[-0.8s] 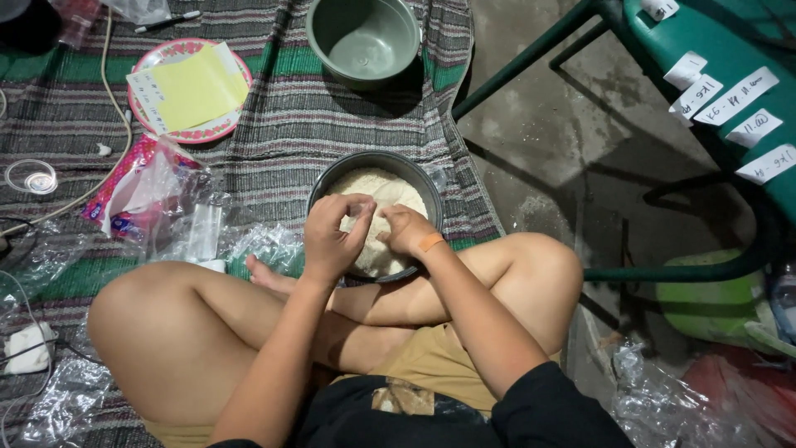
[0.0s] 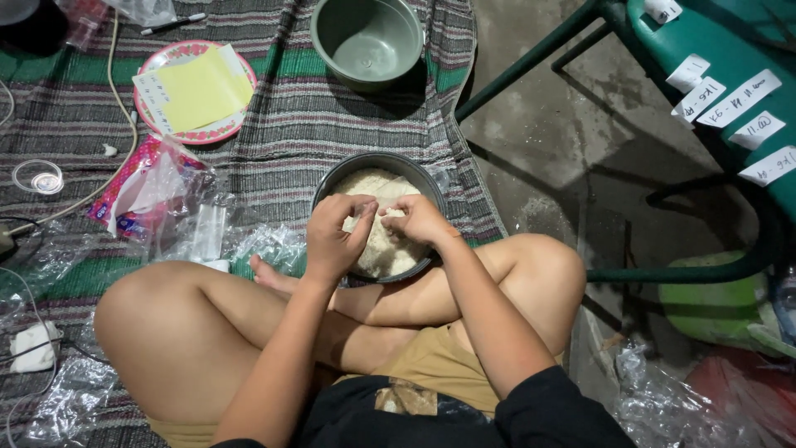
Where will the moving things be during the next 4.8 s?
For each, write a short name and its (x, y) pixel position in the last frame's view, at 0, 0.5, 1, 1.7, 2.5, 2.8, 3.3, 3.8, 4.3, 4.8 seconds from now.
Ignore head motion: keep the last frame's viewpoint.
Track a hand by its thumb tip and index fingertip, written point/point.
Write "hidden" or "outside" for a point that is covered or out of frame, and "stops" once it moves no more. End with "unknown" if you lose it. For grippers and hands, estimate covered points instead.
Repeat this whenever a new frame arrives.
small clear plastic bag: (371, 214) (376, 208) (376, 203) (363, 201) (340, 209) (333, 203) (335, 210) (350, 224) (360, 218) (390, 207)
left hand: (373, 204)/(372, 199) (377, 206)/(370, 209) (371, 200)/(366, 202) (362, 195)/(358, 196) (358, 194)/(346, 200) (341, 195)/(332, 163) (335, 190)/(339, 187) (340, 216)/(345, 206) (355, 203)/(357, 194) (387, 212)/(387, 203)
right hand: (386, 222)/(386, 214) (389, 211)/(388, 203) (392, 204)/(390, 198) (391, 206)/(389, 200) (391, 205)/(390, 199) (390, 206)/(389, 199) (390, 206)/(389, 199) (390, 205)/(390, 199) (392, 203)/(391, 196) (407, 196)/(403, 187)

